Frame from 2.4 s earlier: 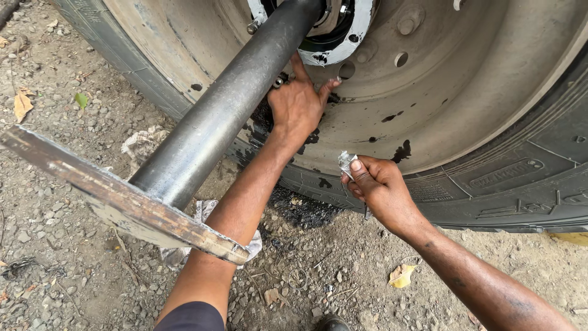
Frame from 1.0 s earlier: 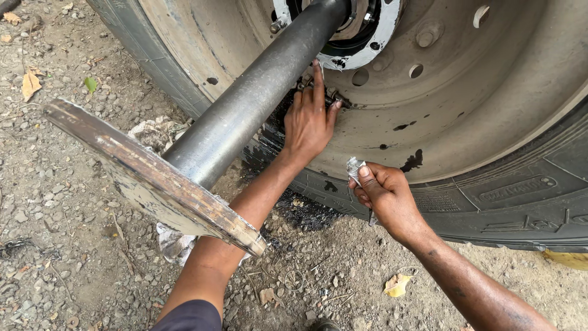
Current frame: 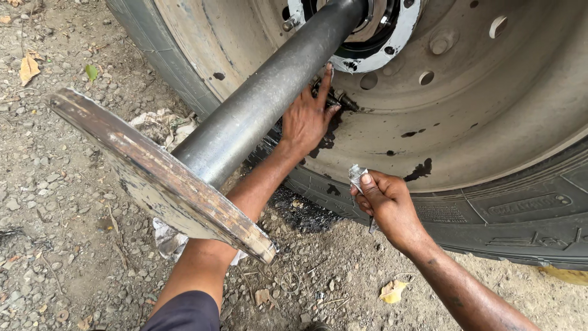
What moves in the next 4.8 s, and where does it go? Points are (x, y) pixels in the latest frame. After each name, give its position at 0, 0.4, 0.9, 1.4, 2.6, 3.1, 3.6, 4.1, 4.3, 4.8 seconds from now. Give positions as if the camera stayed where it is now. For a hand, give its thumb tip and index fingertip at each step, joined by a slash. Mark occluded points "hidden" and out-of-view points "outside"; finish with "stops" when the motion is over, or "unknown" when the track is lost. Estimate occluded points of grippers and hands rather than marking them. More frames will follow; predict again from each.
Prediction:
crumpled silver sealant tube: (361, 186) (360, 185) (357, 185) (355, 185) (346, 189) (345, 193) (344, 187) (348, 174) (354, 185) (376, 193)
left hand: (341, 109)/(327, 67) (327, 106)/(316, 66) (344, 106)/(322, 65) (342, 111)/(321, 70) (339, 185)/(335, 145) (348, 198)/(337, 158) (344, 194)/(338, 159) (348, 180)/(353, 165) (353, 177)/(351, 160) (334, 107)/(309, 78)
right hand: (363, 176)/(355, 197) (363, 176)/(355, 197) (360, 176)/(352, 198) (358, 176)/(349, 198) (358, 187)/(342, 206) (363, 196)/(338, 211) (355, 197)/(334, 202) (355, 173)/(349, 200) (359, 166)/(351, 196) (383, 160)/(362, 187)

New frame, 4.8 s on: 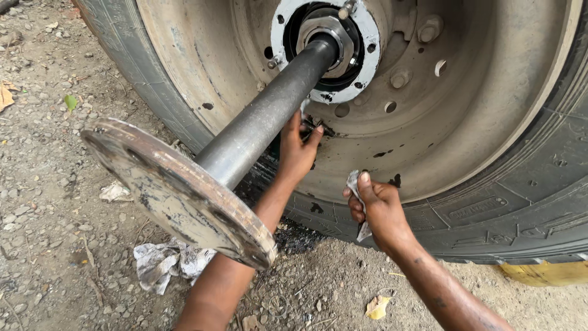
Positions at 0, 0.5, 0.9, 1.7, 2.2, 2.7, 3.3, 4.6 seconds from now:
left hand: (321, 131)/(299, 106) (306, 135)/(304, 101) (331, 133)/(303, 102) (340, 138)/(313, 102) (346, 134)/(320, 97) (345, 131)/(316, 94) (349, 137)/(316, 100) (360, 136)/(325, 102)
right hand: (364, 176)/(347, 199) (358, 178)/(344, 201) (356, 177)/(341, 201) (352, 179)/(338, 202) stops

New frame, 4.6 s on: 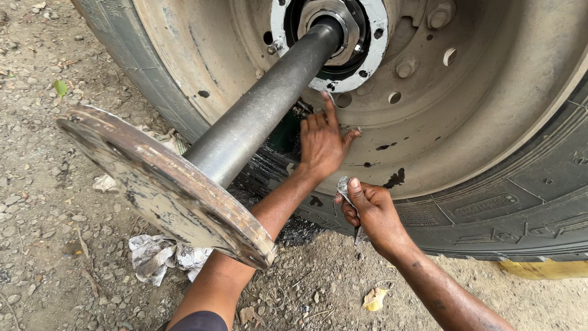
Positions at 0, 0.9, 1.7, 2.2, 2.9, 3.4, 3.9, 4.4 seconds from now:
crumpled silver sealant tube: (350, 201) (379, 199) (288, 267) (306, 256) (244, 243) (196, 233) (197, 227) (208, 221)
left hand: (358, 132)/(322, 96) (349, 170)/(329, 139) (215, 227)/(201, 217) (215, 288)/(216, 268) (144, 214)/(142, 194) (145, 203)/(147, 177) (157, 192)/(155, 176) (188, 199)/(183, 170)
right hand: (353, 181)/(339, 206) (389, 179)/(364, 197) (277, 246)/(277, 238) (300, 260)/(303, 250) (230, 240)/(229, 244) (205, 221)/(197, 230) (200, 215)/(199, 218) (213, 213)/(209, 215)

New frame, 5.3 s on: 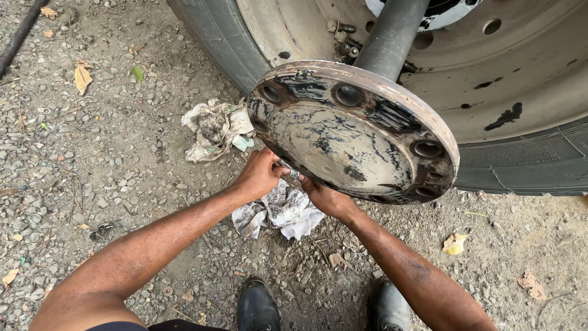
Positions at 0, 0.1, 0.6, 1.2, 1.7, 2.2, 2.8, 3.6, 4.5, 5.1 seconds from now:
crumpled silver sealant tube: (292, 173) (292, 173) (296, 180) (283, 172) (290, 176) (285, 163) (285, 167) (276, 156) (271, 151) (286, 171)
left hand: (285, 170)/(286, 161) (286, 169)/(287, 157) (277, 172)/(282, 148) (274, 167)/(262, 140) (274, 170)/(279, 137) (279, 167)/(275, 144) (272, 169)/(278, 153) (275, 156)/(265, 130) (270, 158)/(258, 122) (259, 167)/(271, 148)
right hand: (301, 176)/(305, 177) (300, 176)/(307, 176) (300, 177)/(293, 184) (288, 177)/(294, 170) (295, 171)/(285, 181) (296, 167)/(296, 177) (296, 168)/(297, 179) (285, 163)/(289, 164) (284, 161)/(290, 176) (289, 166)/(282, 178)

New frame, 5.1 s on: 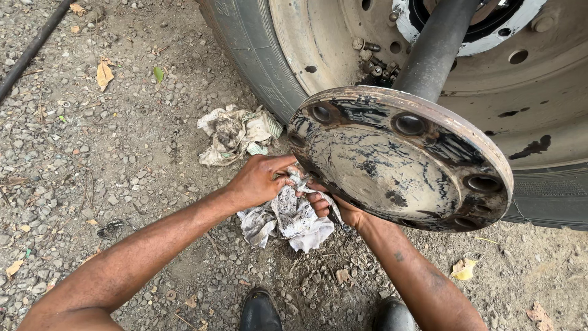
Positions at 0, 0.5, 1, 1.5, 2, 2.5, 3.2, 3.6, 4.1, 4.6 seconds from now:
crumpled silver sealant tube: (308, 188) (297, 170) (296, 183) (312, 205) (308, 196) (315, 217) (266, 196) stops
left hand: (282, 181)/(296, 164) (292, 168)/(281, 150) (288, 163)/(287, 157) (294, 176)/(297, 158) (288, 166)/(288, 153) (286, 172)/(289, 154) (260, 168)/(257, 144) (262, 166)/(256, 144) (259, 169)/(255, 145) (264, 172)/(266, 152)
right hand: (311, 184)/(303, 195) (306, 180)/(311, 180) (299, 189)/(304, 189) (303, 190)/(294, 204) (298, 201)/(307, 186) (301, 203)/(297, 201) (271, 205)/(270, 182) (276, 198)/(274, 181) (270, 187)/(275, 182) (274, 198)/(272, 185)

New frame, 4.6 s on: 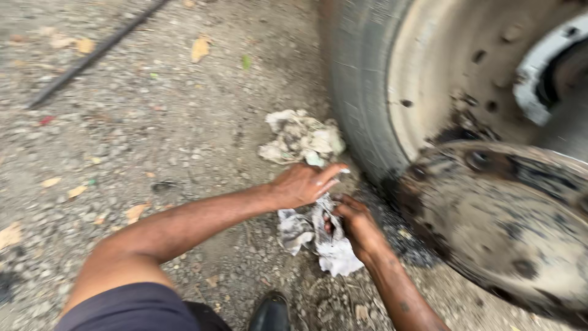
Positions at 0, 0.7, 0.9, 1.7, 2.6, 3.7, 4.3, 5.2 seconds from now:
crumpled silver sealant tube: (323, 207) (249, 107) (237, 99) (279, 112) stops
steel axle shaft with round flange: (537, 179) (537, 179) (537, 179) (537, 179) (537, 179) (537, 179) outside outside
dirty beige rag with green stripes: (300, 138) (300, 138) (300, 138) (295, 198) (331, 224) (287, 149) (325, 163) (325, 163)
left hand: (331, 183)/(340, 166) (230, 100)/(210, 94) (252, 107)/(228, 97) (327, 164)/(324, 157) (369, 220)/(363, 195) (306, 149)/(300, 141) outside outside
right hand: (333, 210)/(332, 198) (344, 204)/(327, 201) (367, 195)/(342, 197) (370, 230)/(358, 211) (357, 205)/(340, 194) (458, 322)/(450, 306) outside outside

